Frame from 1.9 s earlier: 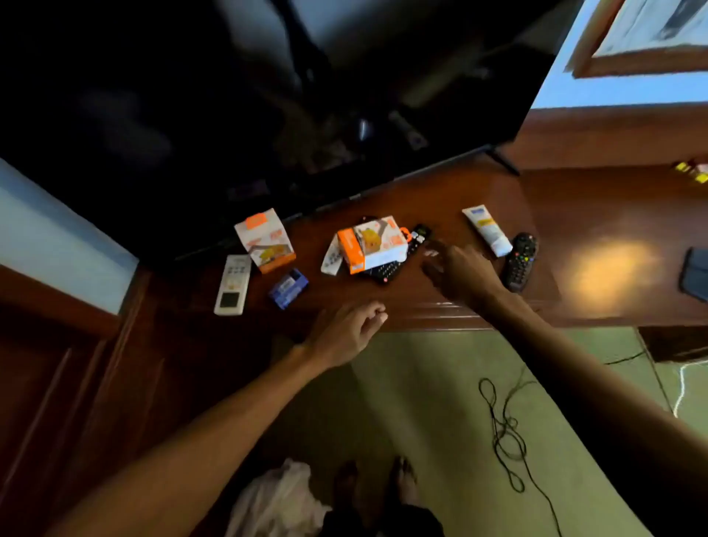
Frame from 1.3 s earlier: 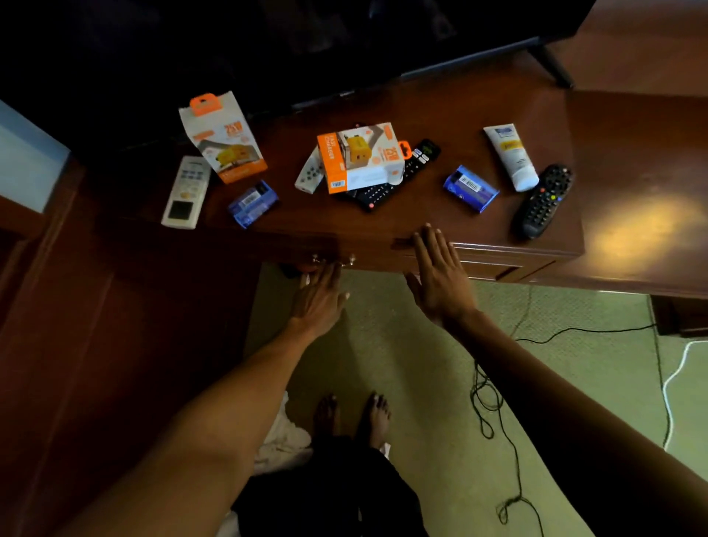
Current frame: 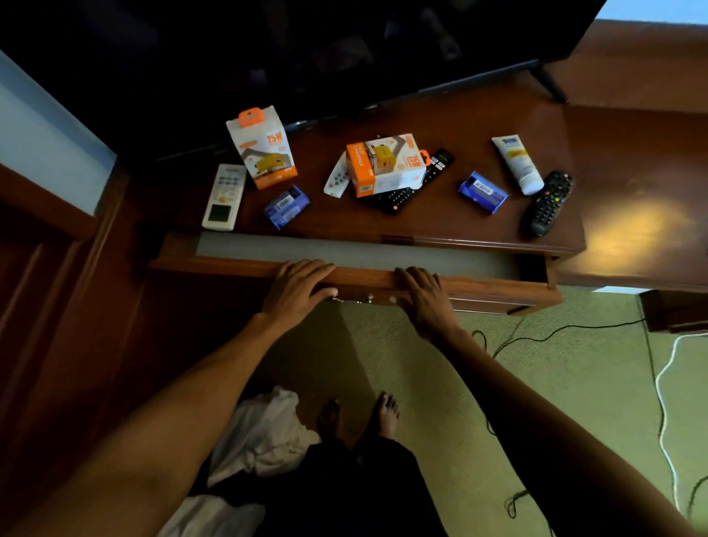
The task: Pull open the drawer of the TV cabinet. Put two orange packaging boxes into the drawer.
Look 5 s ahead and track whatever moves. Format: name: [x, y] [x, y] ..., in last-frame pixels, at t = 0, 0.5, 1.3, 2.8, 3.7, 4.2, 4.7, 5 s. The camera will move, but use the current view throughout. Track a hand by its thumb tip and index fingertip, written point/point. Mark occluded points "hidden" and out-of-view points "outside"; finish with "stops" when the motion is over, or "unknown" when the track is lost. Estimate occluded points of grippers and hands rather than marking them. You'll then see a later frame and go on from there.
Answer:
wooden cabinet drawer: [356, 272] [352, 292] [354, 304] stops
orange and white charger box: [262, 148] [262, 148] [262, 148] [305, 133] [213, 291] [222, 306] [208, 306] [175, 301]
orange and white charger box: [386, 165] [386, 165] [386, 165] [375, 144] [271, 284] [260, 304] [247, 305] [225, 304]
left hand: [334, 289]/[329, 265] [335, 349]/[329, 313] [279, 229]/[271, 208] [290, 118]/[293, 71] [199, 279]/[211, 242] [213, 284]/[229, 266] [206, 296]/[219, 271] [177, 275]/[184, 256]
right hand: [393, 299]/[400, 271] [401, 357]/[401, 318] [399, 255]/[408, 257] [374, 160]/[411, 133] [281, 284]/[289, 255] [275, 308]/[282, 280] [259, 313]/[268, 279] [239, 311]/[249, 279]

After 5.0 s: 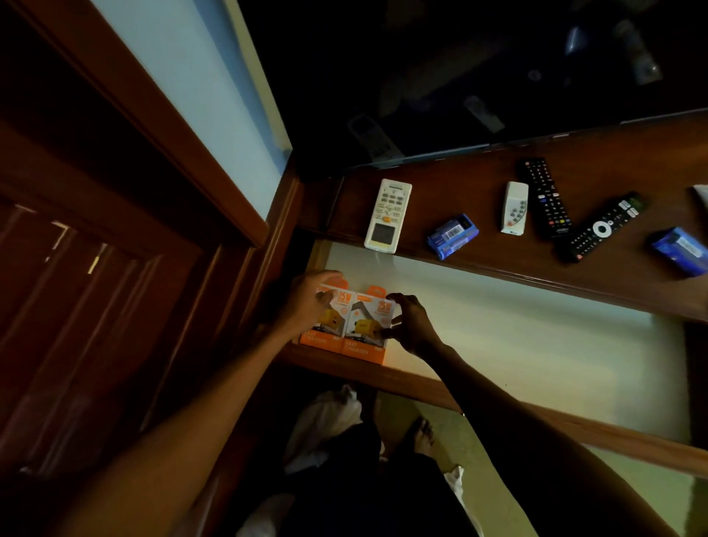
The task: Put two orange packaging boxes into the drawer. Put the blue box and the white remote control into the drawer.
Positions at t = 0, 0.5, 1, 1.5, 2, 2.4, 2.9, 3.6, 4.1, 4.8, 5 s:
small blue box: [452, 236] [452, 236] [452, 236] [467, 218] [441, 208] [428, 237] [423, 317] [411, 324] [400, 348] stops
small white remote control: [514, 208] [514, 208] [514, 208] [514, 208] [519, 198] [495, 239] [478, 335] [449, 345] [424, 349] [428, 354] [428, 354]
left hand: [332, 291]/[339, 272] [323, 269]/[326, 247] [434, 219]/[436, 194] [468, 240]/[474, 198] [455, 228]/[445, 182] [436, 260]/[438, 206] [429, 337]/[431, 300] [417, 337]/[418, 303] [401, 351]/[405, 330] [582, 276]/[580, 265] [647, 235]/[652, 213]
right hand: [381, 335]/[389, 301] [375, 334]/[387, 298] [474, 265]/[475, 260] [562, 229]/[566, 216] [506, 223]/[510, 198] [497, 256]/[512, 223] [467, 353]/[481, 307] [443, 357]/[451, 322] [426, 362]/[431, 328] [609, 308]/[615, 296] [686, 265]/[706, 241]

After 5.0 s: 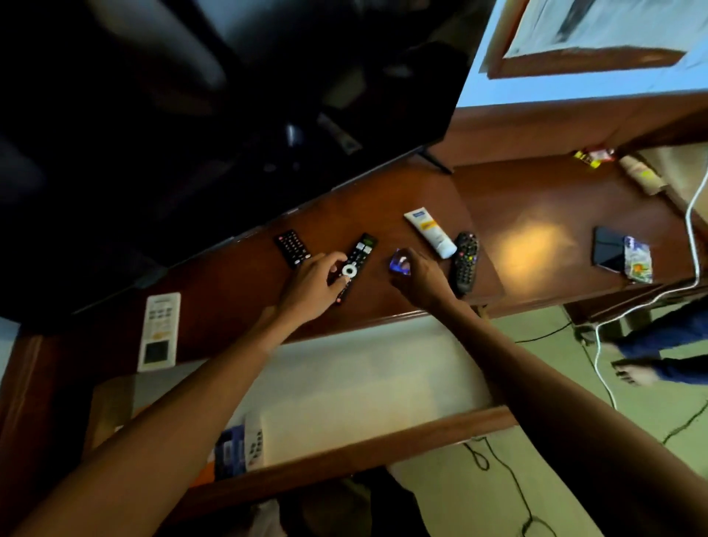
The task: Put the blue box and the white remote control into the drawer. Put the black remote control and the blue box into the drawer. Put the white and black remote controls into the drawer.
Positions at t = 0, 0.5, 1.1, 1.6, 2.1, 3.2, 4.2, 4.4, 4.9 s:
small blue box: [402, 264] [399, 268] [353, 346] [329, 403] [320, 398] [297, 436] stops
slim black remote with white ring: [353, 267] [366, 255] [286, 381] [265, 417] [278, 415] [268, 403] stops
white remote with display: [159, 331] [159, 331] [159, 331] [159, 331] [159, 331] [159, 331] [209, 313] [245, 330] [314, 395]
rectangular black remote control: [297, 252] [297, 252] [297, 252] [297, 252] [297, 252] [297, 252] [303, 270] [313, 299] [356, 376]
left hand: [346, 277]/[346, 259] [369, 266]/[367, 235] [305, 374]/[308, 320] [280, 416]/[280, 368] [292, 400]/[279, 362] [218, 381]/[216, 374] [215, 327]/[205, 289] [256, 334]/[240, 293] [326, 394]/[311, 356]
right hand: [392, 283]/[399, 261] [404, 274]/[400, 244] [345, 370]/[345, 337] [315, 424]/[323, 387] [310, 408]/[320, 380] [281, 414]/[296, 392] [306, 294]/[307, 268] [320, 332]/[319, 295] [368, 416]/[362, 364]

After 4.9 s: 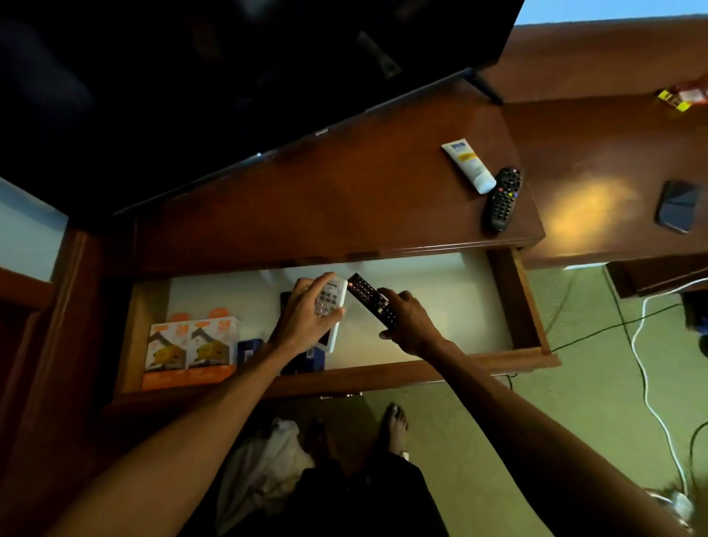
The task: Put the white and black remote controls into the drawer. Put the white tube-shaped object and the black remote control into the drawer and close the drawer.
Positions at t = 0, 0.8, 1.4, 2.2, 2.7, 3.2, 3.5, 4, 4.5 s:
white remote with display: [330, 310] [339, 324] [336, 333] stops
rectangular black remote control: [374, 302] [375, 317] [359, 327] stops
white tube with yellow band: [470, 165] [470, 165] [470, 165] [474, 160] [447, 172] [415, 220] [400, 283] [403, 307] [388, 330]
rounded black remote with colored buttons: [503, 199] [503, 199] [503, 199] [510, 190] [505, 183] [492, 220] [472, 275] [457, 307] [440, 314]
left hand: [342, 311]/[331, 274] [347, 320]/[337, 295] [341, 315]/[334, 298] [471, 152]/[458, 145] [459, 176]/[447, 135] [425, 230]/[422, 181] [408, 302]/[414, 244] [413, 328]/[403, 281] [399, 329]/[378, 294]
right hand: [382, 339]/[381, 290] [381, 335]/[374, 296] [374, 351]/[366, 317] [496, 197]/[526, 172] [487, 194]/[509, 160] [479, 237]/[481, 187] [455, 295]/[459, 229] [441, 326]/[441, 272] [421, 328]/[426, 284]

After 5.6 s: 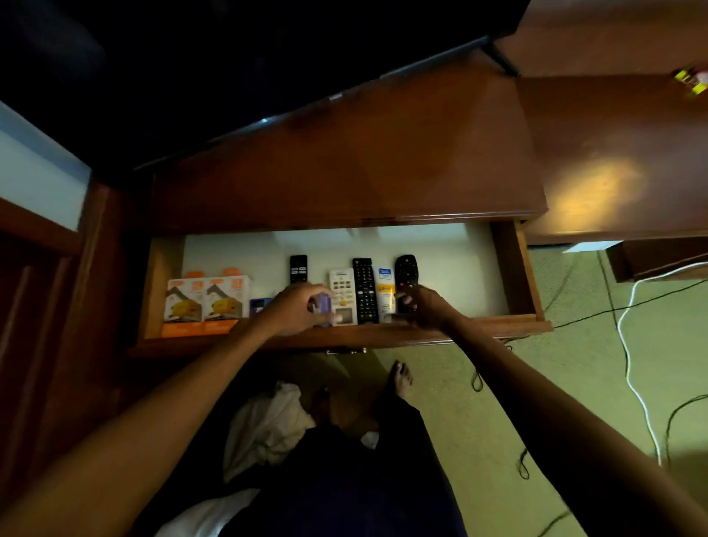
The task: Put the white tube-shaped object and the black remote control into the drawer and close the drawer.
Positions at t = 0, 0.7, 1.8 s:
wooden cabinet drawer: [343, 288] [340, 279] [336, 237]
left hand: [344, 319]/[335, 298] [275, 330]/[286, 295] [276, 233]/[273, 189]
right hand: [392, 322]/[399, 298] [388, 326]/[381, 291] [388, 226]/[389, 181]

